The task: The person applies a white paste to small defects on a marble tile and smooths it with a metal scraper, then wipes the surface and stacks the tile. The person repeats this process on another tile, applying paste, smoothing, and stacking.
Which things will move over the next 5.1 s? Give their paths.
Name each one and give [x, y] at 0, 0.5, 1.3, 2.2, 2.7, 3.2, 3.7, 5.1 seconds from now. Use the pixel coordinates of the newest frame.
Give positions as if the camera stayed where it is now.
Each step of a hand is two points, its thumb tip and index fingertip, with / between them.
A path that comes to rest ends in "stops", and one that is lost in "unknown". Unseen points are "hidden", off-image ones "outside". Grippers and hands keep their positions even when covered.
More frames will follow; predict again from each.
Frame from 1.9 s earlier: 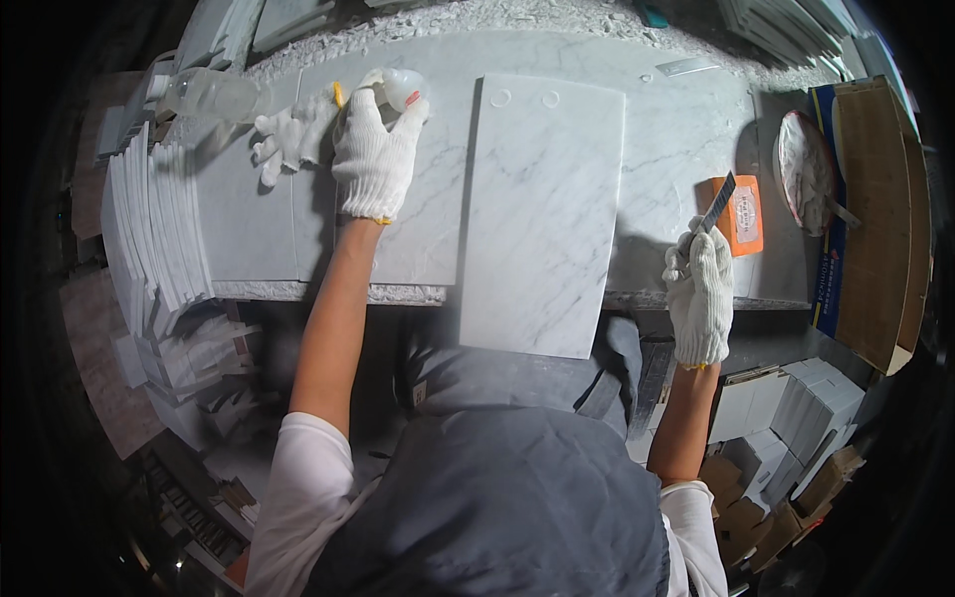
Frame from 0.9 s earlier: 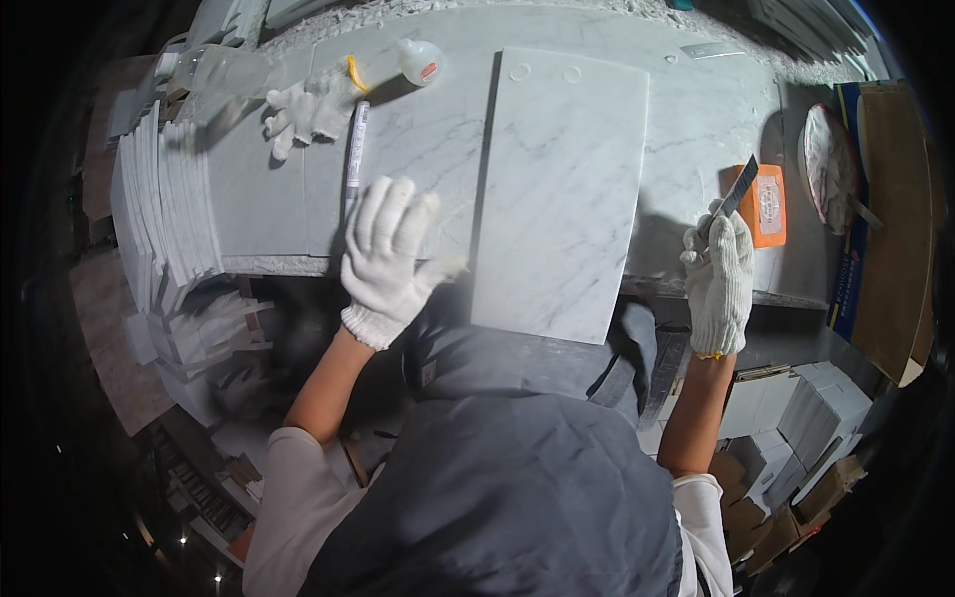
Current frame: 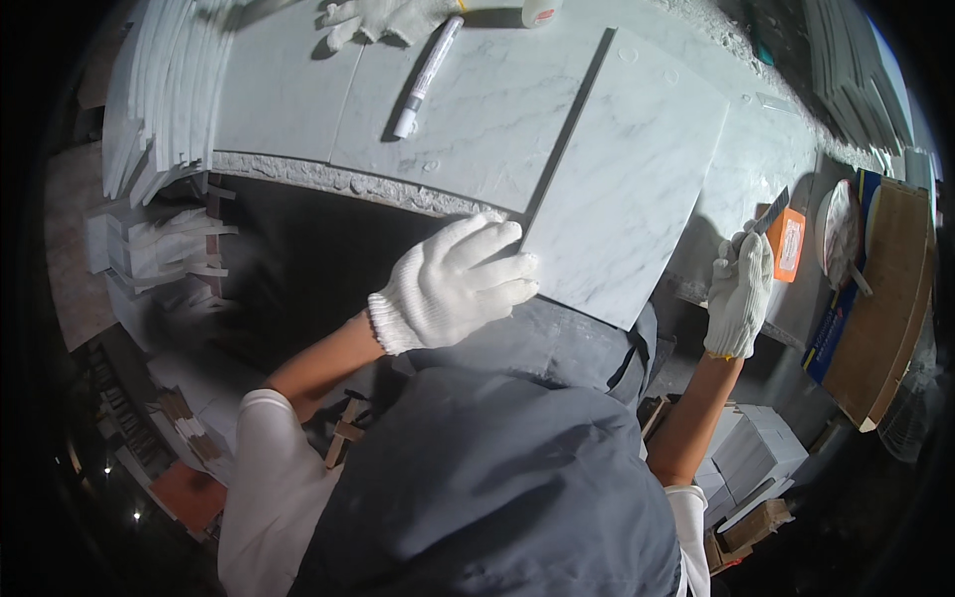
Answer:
metal scraper blade: [773, 212] [769, 209] [680, 95] [660, 66] [642, 62] [622, 50] [630, 62] [703, 231]
left hand: [510, 295]/[527, 283] [470, 286]/[478, 259] [618, 156]/[607, 98] [609, 155]/[604, 99] [597, 128]/[608, 86] [605, 155]/[603, 93] [615, 153]/[602, 91] [628, 243]/[621, 237]
right hand: [754, 239]/[747, 226] [752, 236]/[747, 220] [676, 125]/[686, 100] [654, 95]/[665, 81] [642, 102]/[653, 79] [627, 88]/[632, 64] [649, 110]/[646, 71] [690, 275]/[717, 234]

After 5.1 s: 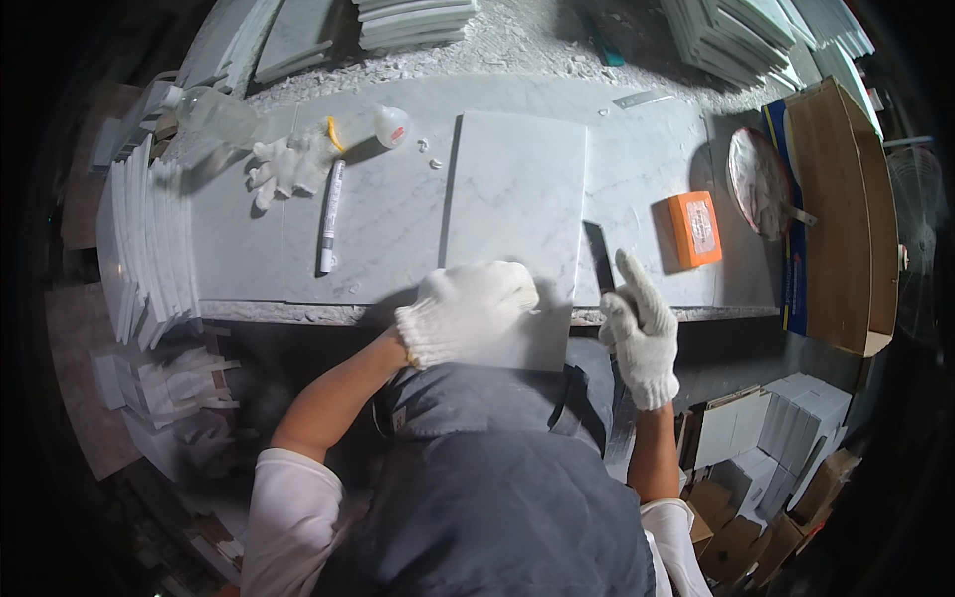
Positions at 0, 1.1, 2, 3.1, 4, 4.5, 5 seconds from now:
white marble tile: [513, 236] [514, 244] [459, 254] [427, 281] [440, 320] [436, 301] [369, 193]
metal scraper blade: [600, 257] [765, 209] hidden hidden hidden hidden hidden
left hand: [525, 298]/[523, 295] [426, 357]/[417, 337] [419, 334]/[420, 331] [387, 352]/[369, 322] [356, 346]/[364, 340] [334, 316]/[311, 295] [332, 334]/[364, 285]
right hand: [601, 301]/[616, 253] [776, 214]/[781, 210] [531, 182]/[542, 141] [497, 229]/[465, 135] [552, 322]/[532, 309] [559, 316]/[531, 307] [443, 295]/[437, 276]

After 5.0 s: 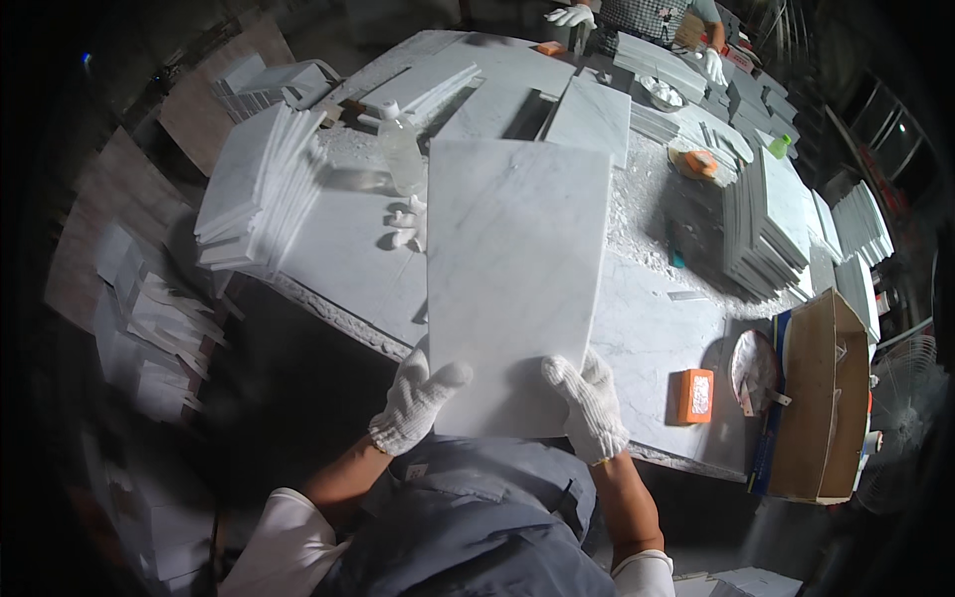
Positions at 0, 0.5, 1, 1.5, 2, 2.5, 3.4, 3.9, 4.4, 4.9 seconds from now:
white marble tile: [512, 284] [450, 291] [260, 180] [235, 174] [271, 168] stops
metal scraper blade: hidden hidden hidden hidden hidden [744, 398] [580, 356] [546, 378] stops
metal scraper blade: [779, 398] [779, 398] [779, 398] [779, 398] [779, 398] [779, 398] [779, 398] [776, 404] [610, 378] [552, 368]
left hand: [422, 363]/[461, 344] [414, 350]/[411, 345] [220, 197]/[231, 199] [210, 175]/[207, 192] [348, 188]/[356, 178] [598, 442]/[618, 426] [612, 372]/[618, 379] [543, 389]/[545, 395] [533, 392]/[532, 399] [535, 390]/[534, 394]
right hand: [546, 364]/[536, 356] [480, 341]/[475, 336] [475, 343]/[480, 323] [503, 346]/[506, 335] [497, 362]/[495, 345] [747, 416]/[775, 408] [704, 397]/[699, 379] [777, 400]/[785, 391] [628, 400]/[633, 385] [567, 386]/[569, 364]

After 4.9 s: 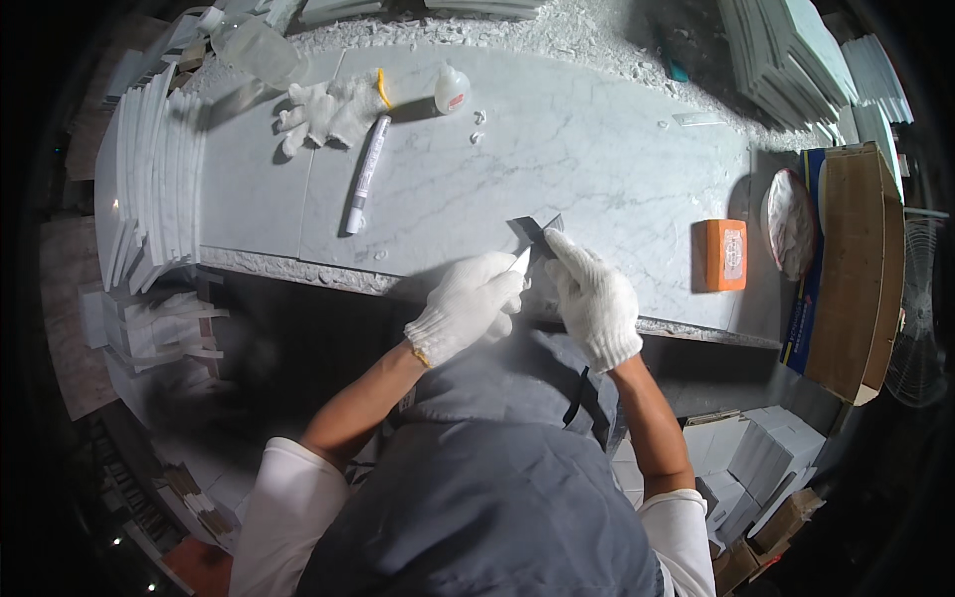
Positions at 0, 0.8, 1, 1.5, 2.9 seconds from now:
metal scraper blade: [536, 237] [519, 258] [521, 260] [544, 239] [565, 235]
right hand: [559, 261]/[556, 230] [557, 276]/[543, 246] [551, 286]/[541, 256] [559, 276]/[558, 248] [574, 265]/[564, 229]

